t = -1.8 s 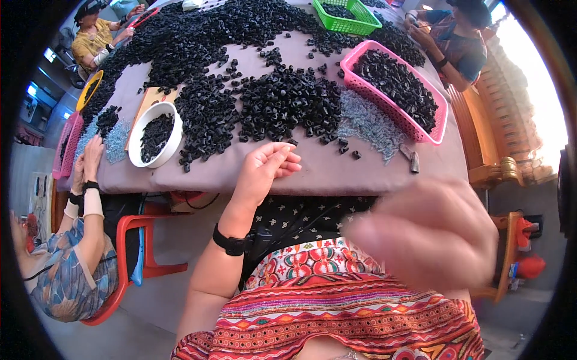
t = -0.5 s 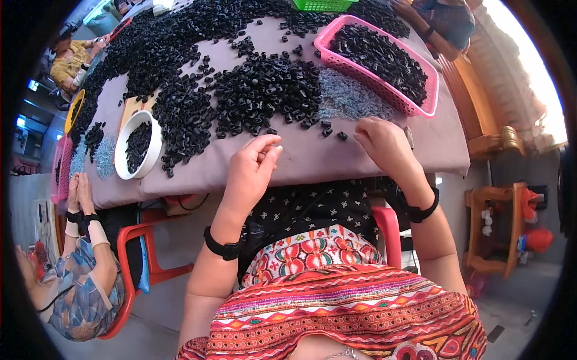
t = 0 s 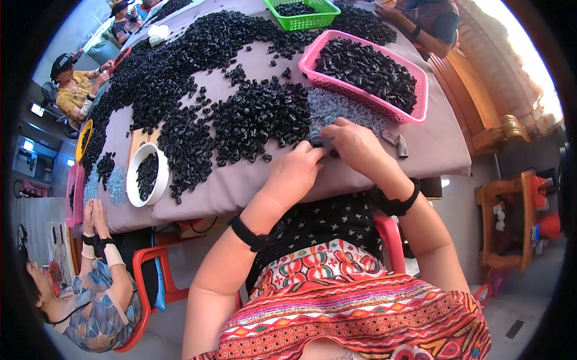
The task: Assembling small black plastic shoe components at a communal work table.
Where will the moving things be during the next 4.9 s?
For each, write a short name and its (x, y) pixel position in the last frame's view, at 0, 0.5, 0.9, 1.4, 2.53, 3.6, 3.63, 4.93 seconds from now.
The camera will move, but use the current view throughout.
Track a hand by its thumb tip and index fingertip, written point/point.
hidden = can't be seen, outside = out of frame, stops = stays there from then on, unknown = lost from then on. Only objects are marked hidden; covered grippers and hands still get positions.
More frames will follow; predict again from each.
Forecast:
small black plastic piece: (316, 144) (290, 160) (283, 158) (278, 156) (267, 171) (260, 166) (259, 166) hidden
tiny clear bluish pin: hidden hidden hidden hidden (283, 166) (272, 161) (272, 161) hidden
left hand: (317, 165)/(321, 154) (294, 167)/(293, 158) (287, 162)/(288, 150) (279, 161)/(279, 152) (278, 171)/(278, 163) (274, 165)/(274, 160) (274, 166)/(274, 160) unknown
right hand: (336, 142)/(330, 135) (342, 144)/(338, 138) (333, 146)/(330, 142) (311, 157)/(313, 152) (285, 163)/(283, 159) (281, 168)/(271, 159) (281, 168)/(271, 159) (307, 145)/(300, 137)

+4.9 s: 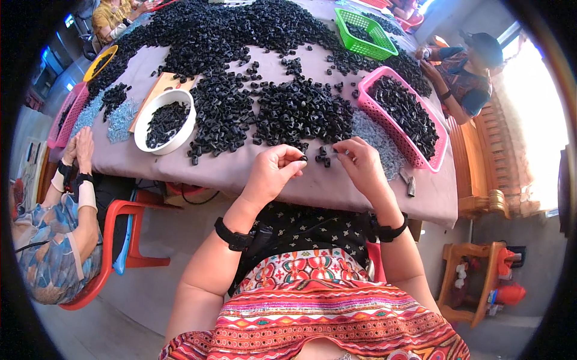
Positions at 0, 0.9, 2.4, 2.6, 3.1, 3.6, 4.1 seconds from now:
right hand: (341, 157)/(336, 148) (321, 160)/(315, 147) (316, 158)/(315, 153) (314, 157)/(313, 152) (315, 157)/(317, 157) (304, 149)/(303, 145) (297, 159)/(295, 140)

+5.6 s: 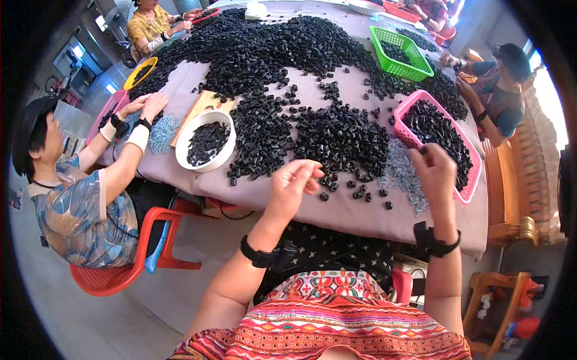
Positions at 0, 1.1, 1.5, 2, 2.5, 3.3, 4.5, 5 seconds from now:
small black plastic piece: hidden hidden hidden hidden (319, 182) (307, 203) (337, 206) (341, 215)
left hand: (309, 164)/(319, 165) (291, 143)/(287, 141) (347, 198)/(346, 192) (329, 187)/(332, 176) (318, 197)/(319, 176) (309, 207)/(304, 197) (337, 214)/(341, 200) (337, 221)/(342, 211)
right hand: (411, 153)/(421, 151) (422, 202)/(428, 182) (399, 204)/(401, 193) (398, 196)/(399, 187) (392, 193)/(392, 189) (403, 199)/(399, 193) (355, 204)/(347, 176) (353, 214)/(346, 187)

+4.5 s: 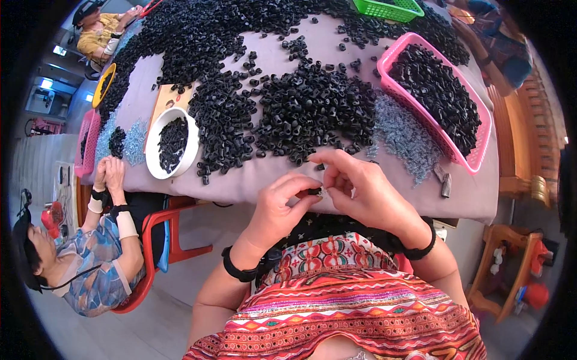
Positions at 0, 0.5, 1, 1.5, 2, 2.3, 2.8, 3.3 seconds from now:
small black plastic piece: (315, 191) (322, 198) (319, 204) (301, 187) (307, 184) (316, 181) (322, 180) (323, 177)
small black plastic cap: hidden hidden (332, 161) (326, 167) (320, 173) (324, 177) stops
left hand: (316, 199)/(318, 184) (318, 205)/(322, 193) (314, 210)/(320, 200) (300, 193)/(303, 184) (305, 190)/(308, 180) (315, 187)/(317, 178) (319, 186)/(321, 177) (321, 181)/(324, 173)
right hand: (332, 190)/(318, 161) (333, 198)/(321, 170) (326, 206)/(318, 192) (330, 169)/(331, 163) (326, 177)/(327, 169) (328, 184)/(325, 173) (332, 179)/(327, 170) (333, 175)/(326, 169)

